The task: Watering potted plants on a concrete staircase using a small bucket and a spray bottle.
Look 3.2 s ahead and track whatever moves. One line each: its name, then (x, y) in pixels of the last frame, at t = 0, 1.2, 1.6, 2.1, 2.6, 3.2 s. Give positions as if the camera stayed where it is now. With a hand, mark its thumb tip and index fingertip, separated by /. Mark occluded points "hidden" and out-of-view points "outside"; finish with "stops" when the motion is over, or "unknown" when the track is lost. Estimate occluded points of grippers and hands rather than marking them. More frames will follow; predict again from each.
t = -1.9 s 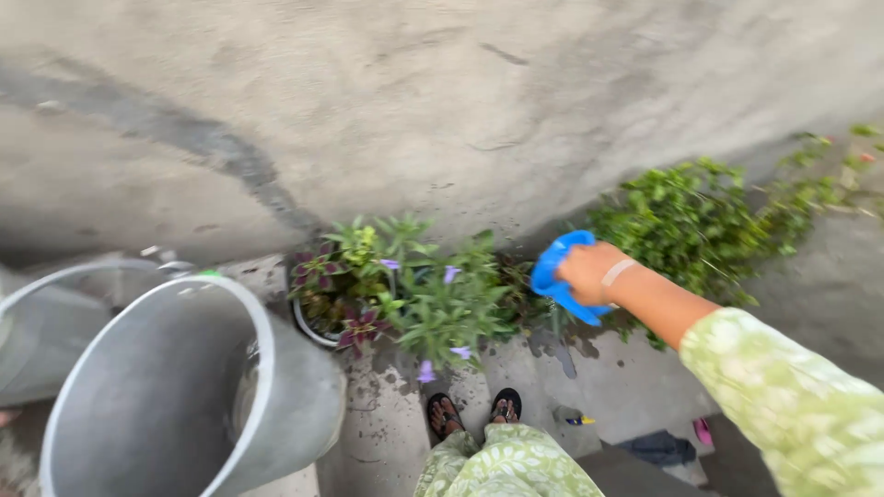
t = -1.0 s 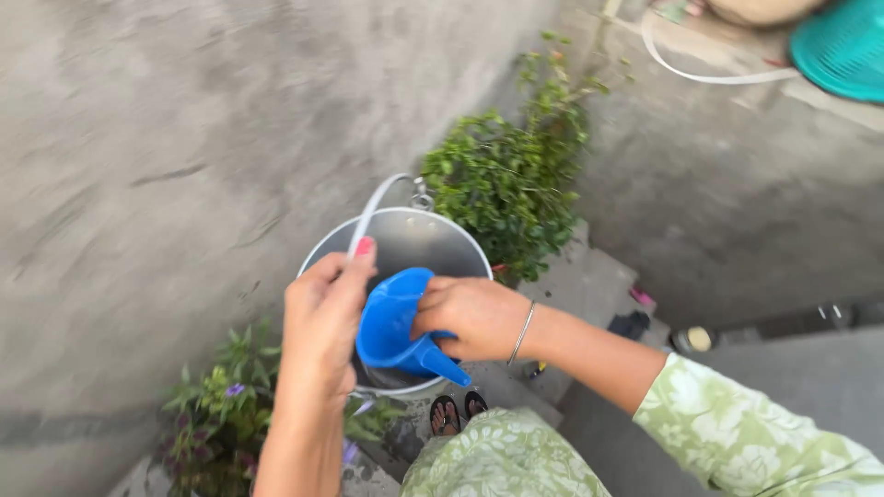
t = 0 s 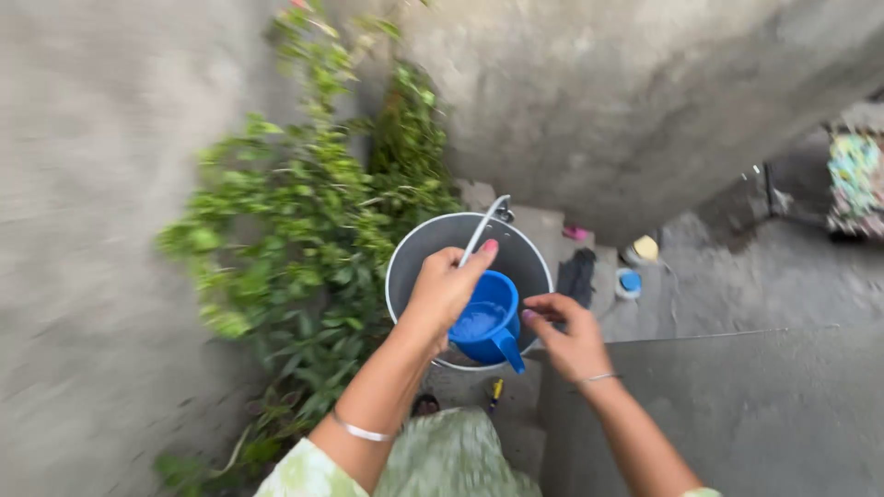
metal bucket: (470, 290) (478, 298) (482, 303) (482, 303) (482, 303) hidden
blue plastic mug: (483, 318) (495, 305) (495, 304) (495, 304) (495, 304) hidden
clear spray bottle with yellow and blue trigger: (492, 393) (492, 393) (532, 381) (480, 279) outside hidden
left hand: (489, 251)/(481, 273) (496, 303)/(488, 301) (501, 379)/(508, 346) (506, 314)/(469, 250) outside unknown
right hand: (529, 324)/(528, 310) (552, 440)/(547, 407) (554, 390)/(552, 363) (498, 257)/(502, 245) outside unknown

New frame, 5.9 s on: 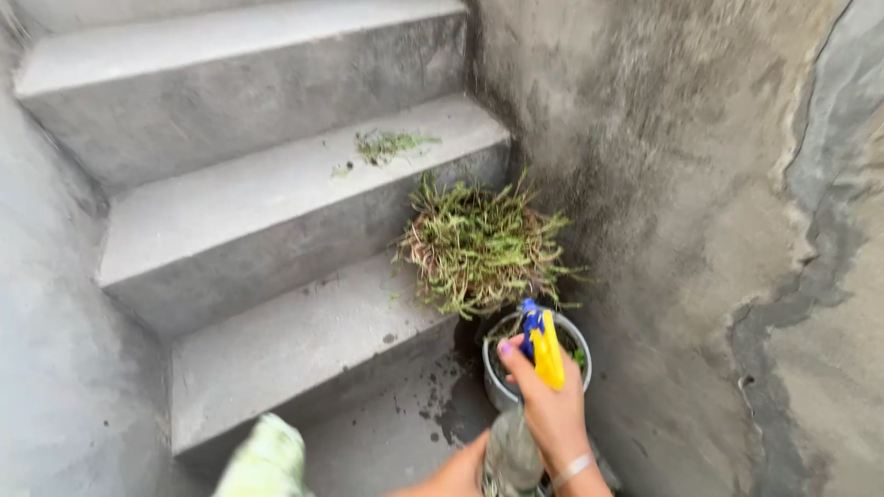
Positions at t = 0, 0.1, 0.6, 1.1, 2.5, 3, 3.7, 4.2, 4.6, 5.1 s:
clear spray bottle with yellow and blue trigger: (522, 421) (516, 409) (497, 385) (492, 330) (472, 312) (473, 317) (472, 319) (482, 320) (475, 318) (469, 313)
left hand: (507, 490)/(512, 418) (505, 488)/(512, 414) (473, 423)/(495, 402) (455, 351)/(477, 329) (494, 286)/(490, 292) (501, 284)/(496, 291) (493, 272)/(497, 293) (489, 266)/(503, 285) (490, 255)/(501, 275) (516, 229)/(526, 252)
right hand: (509, 347)/(515, 344) (506, 335)/(512, 342) (495, 311)/(501, 312) (488, 280)/(497, 279) (458, 298)/(480, 296) (460, 303)/(486, 301) (462, 302)/(493, 295) (469, 302)/(494, 301) (464, 300)/(487, 299) (458, 296)/(482, 300)

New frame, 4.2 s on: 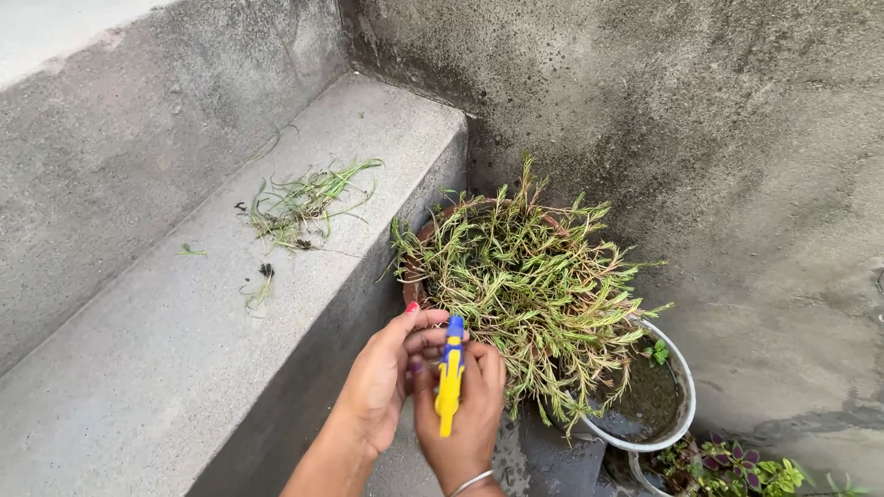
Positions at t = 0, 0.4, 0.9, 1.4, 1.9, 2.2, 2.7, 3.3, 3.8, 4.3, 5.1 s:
clear spray bottle with yellow and blue trigger: (449, 387) (438, 391) (424, 379) (444, 402) (508, 404) (524, 440) (515, 422) (527, 413) (537, 408) (532, 407) (563, 412)
left hand: (416, 312)/(448, 322) (407, 289)/(434, 300) (419, 231)/(446, 247) (393, 213)/(442, 230) (475, 264)/(462, 238) (479, 332)/(483, 323) (501, 411)/(535, 421) (501, 404)/(527, 406) (511, 369)/(532, 372) (511, 355)/(527, 355) (520, 306)/(497, 279)
right hand: (417, 372)/(449, 349) (410, 376)/(438, 352) (397, 366)/(430, 348) (418, 384)/(435, 378) (491, 366)/(502, 361) (500, 356)/(511, 352) (500, 323)/(510, 344) (509, 330)/(522, 329) (532, 325)/(544, 328) (532, 316)/(541, 317) (564, 310)/(568, 309)

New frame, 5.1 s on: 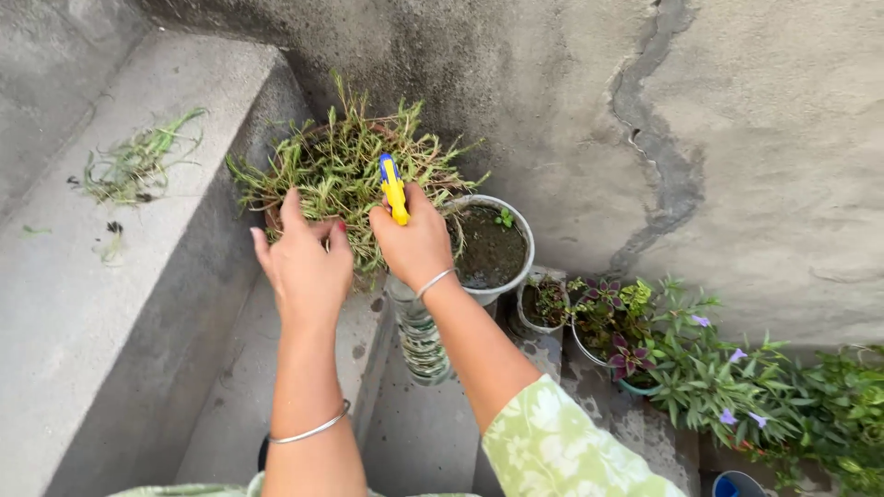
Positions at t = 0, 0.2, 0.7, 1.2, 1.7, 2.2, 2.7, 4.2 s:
clear spray bottle with yellow and blue trigger: (414, 304) (422, 305) (428, 293) (456, 293) (464, 290) (446, 290) (457, 311) (453, 317)
left hand: (336, 222)/(308, 204) (318, 220)/(313, 223) (419, 315)/(425, 247) (475, 312)/(459, 258) (479, 299)/(469, 268) (458, 278)/(448, 243) (465, 299)/(465, 264) (463, 316)/(464, 274)
right hand: (379, 209)/(392, 206) (393, 200)/(405, 199) (394, 195)/(405, 191) (393, 232)/(400, 211) (384, 237)/(401, 223) (352, 244)/(386, 235) (387, 223)/(417, 237) (403, 250)/(425, 251)

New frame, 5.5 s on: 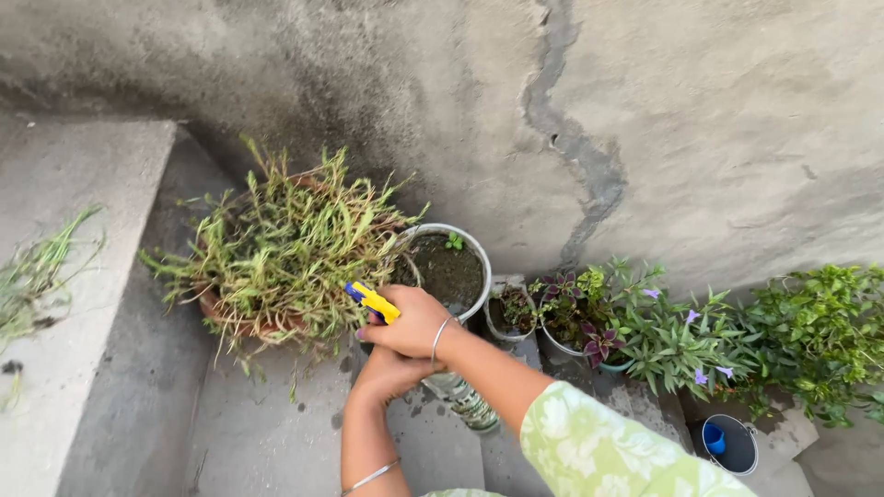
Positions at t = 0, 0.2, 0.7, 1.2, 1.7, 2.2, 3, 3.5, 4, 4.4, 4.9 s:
clear spray bottle with yellow and blue trigger: (435, 373) (435, 367) (447, 343) (451, 349) (430, 345) (403, 344) (220, 387) (254, 469) (298, 461) (273, 448) (247, 455)
left hand: (447, 367)/(432, 326) (444, 364)/(431, 325) (452, 333)/(416, 293) (454, 327)/(420, 287) (433, 330)/(399, 288) (407, 336)/(359, 288) (229, 299)/(234, 301) (259, 386)/(253, 390) (326, 365)/(305, 375) (281, 345)/(258, 350) (243, 354)/(226, 353)
right hand: (364, 333)/(378, 314) (353, 341)/(366, 317) (358, 287)/(383, 278) (368, 273)/(392, 263) (334, 292)/(360, 265) (359, 348)/(367, 255) (209, 408)/(244, 330) (375, 356)/(369, 312) (414, 333)/(442, 261) (376, 347)/(358, 294) (376, 351)/(347, 316)

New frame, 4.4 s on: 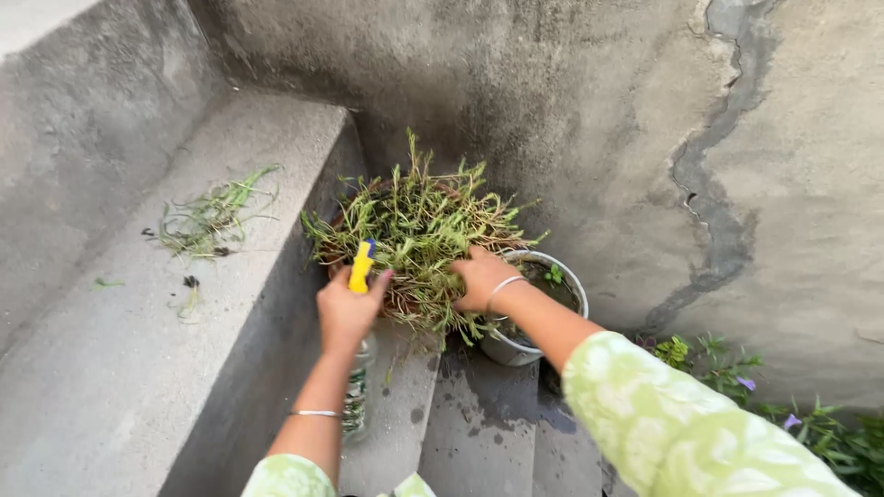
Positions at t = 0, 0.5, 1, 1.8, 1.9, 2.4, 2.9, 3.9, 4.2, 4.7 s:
clear spray bottle with yellow and blue trigger: (356, 359) (337, 355) (364, 356) (306, 382) (299, 393) (305, 402) (309, 390) (347, 393) (340, 390) (339, 377)
left hand: (391, 275)/(365, 277) (361, 271)/(343, 270) (403, 300)/(383, 296) (318, 307)/(313, 304) (312, 315)/(310, 321) (326, 323)/(316, 334) (339, 299)/(321, 309) (394, 357)/(381, 346) (389, 357)/(375, 351) (386, 346)/(368, 342)
right hand: (458, 306)/(453, 259) (456, 311)/(437, 276) (452, 336)/(430, 287) (437, 339)/(434, 287) (438, 341)/(435, 287) (433, 349)/(440, 293) (434, 356)/(448, 316) (467, 300)/(477, 266) (450, 290)/(457, 297) (444, 253)/(443, 251)

